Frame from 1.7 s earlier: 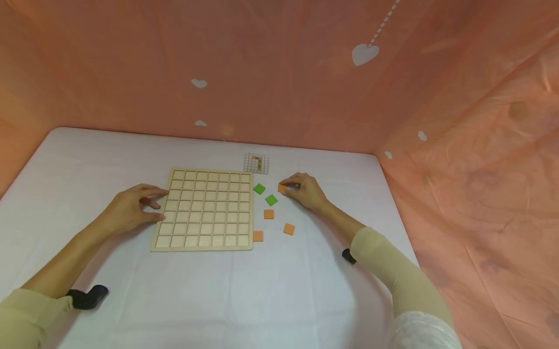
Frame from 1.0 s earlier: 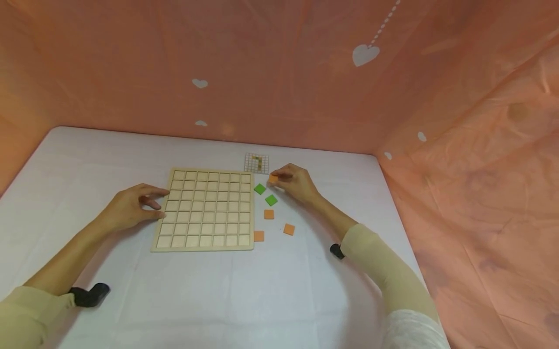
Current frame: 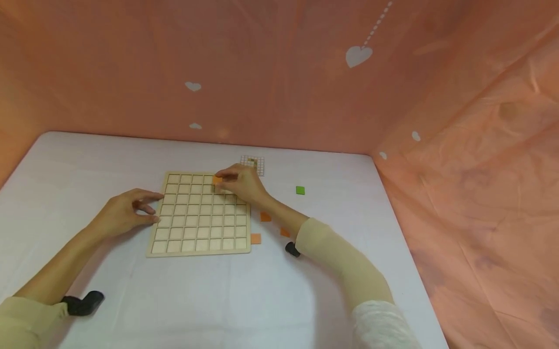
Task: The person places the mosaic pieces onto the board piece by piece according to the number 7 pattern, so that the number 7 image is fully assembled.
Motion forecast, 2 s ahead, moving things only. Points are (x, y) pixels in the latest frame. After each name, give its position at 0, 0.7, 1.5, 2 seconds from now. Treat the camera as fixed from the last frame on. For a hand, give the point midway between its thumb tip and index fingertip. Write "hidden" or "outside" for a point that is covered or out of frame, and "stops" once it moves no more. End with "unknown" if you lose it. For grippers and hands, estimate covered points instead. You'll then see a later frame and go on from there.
orange square tile: (218, 180) (196, 188) stops
right hand: (212, 182) (190, 188) (190, 189) (195, 187)

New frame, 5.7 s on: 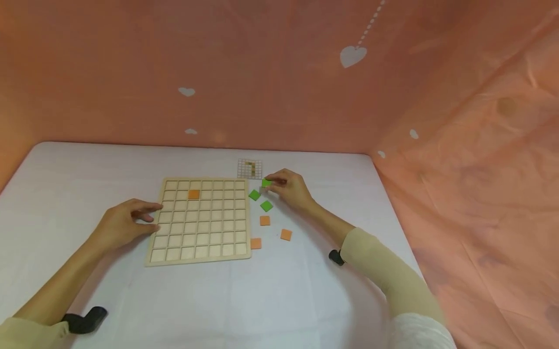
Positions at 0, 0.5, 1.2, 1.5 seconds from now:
green square tile: (266, 183) (244, 182) (221, 185) (211, 189)
right hand: (263, 184) (241, 183) (216, 188) (206, 191)

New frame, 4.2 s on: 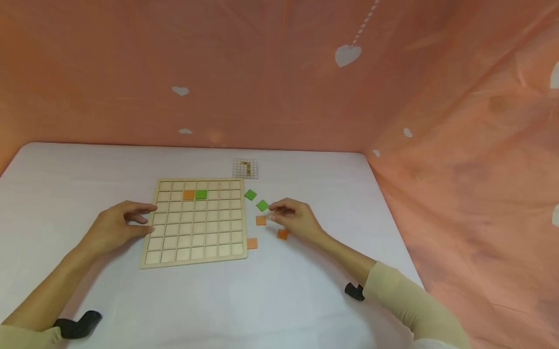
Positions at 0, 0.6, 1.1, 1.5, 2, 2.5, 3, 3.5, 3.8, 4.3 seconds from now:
orange square tile: (283, 234) (283, 234) (282, 235) (279, 232) (262, 215) (247, 200) (230, 190) (217, 193) stops
right hand: (268, 215) (281, 235) (279, 236) (276, 233) (259, 216) (242, 200) (226, 191) (212, 193) stops

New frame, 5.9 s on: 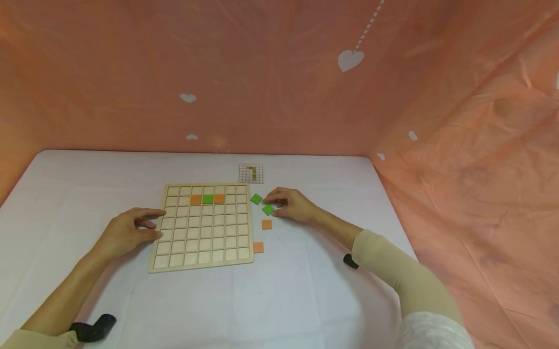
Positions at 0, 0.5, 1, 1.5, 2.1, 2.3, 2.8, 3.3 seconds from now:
green square tile: (268, 209) (268, 210) (266, 207) (253, 203) (230, 205) (223, 206) (219, 208) (219, 208)
right hand: (264, 209) (263, 211) (262, 208) (249, 204) (226, 206) (219, 206) (214, 209) (214, 210)

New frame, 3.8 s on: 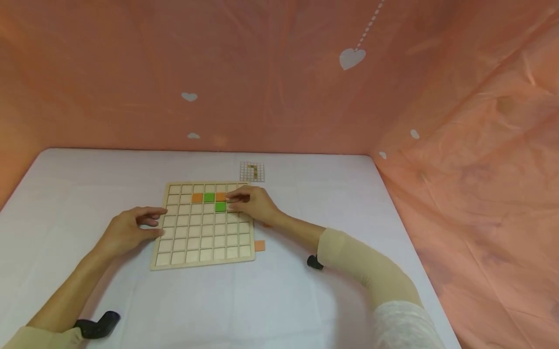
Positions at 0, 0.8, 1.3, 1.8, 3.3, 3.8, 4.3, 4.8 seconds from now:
orange square tile: hidden (268, 223) (268, 223) (267, 223) (237, 214) (223, 216) stops
right hand: (223, 203) (259, 211) (265, 223) (264, 224) (232, 215) (218, 218) (215, 220) (221, 214)

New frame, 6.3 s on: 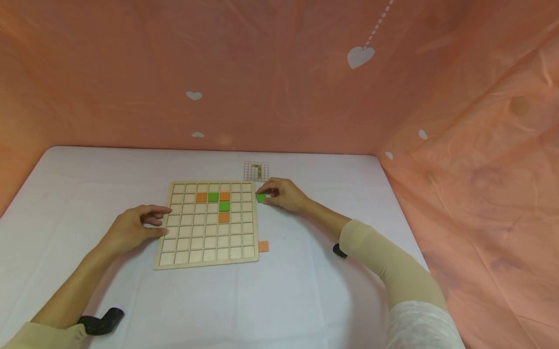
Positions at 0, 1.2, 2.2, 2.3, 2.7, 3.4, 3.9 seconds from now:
green square tile: (261, 198) (245, 206) (224, 228) stops
right hand: (256, 199) (240, 208) (220, 231) (220, 230) (221, 231) (249, 234) (262, 245)

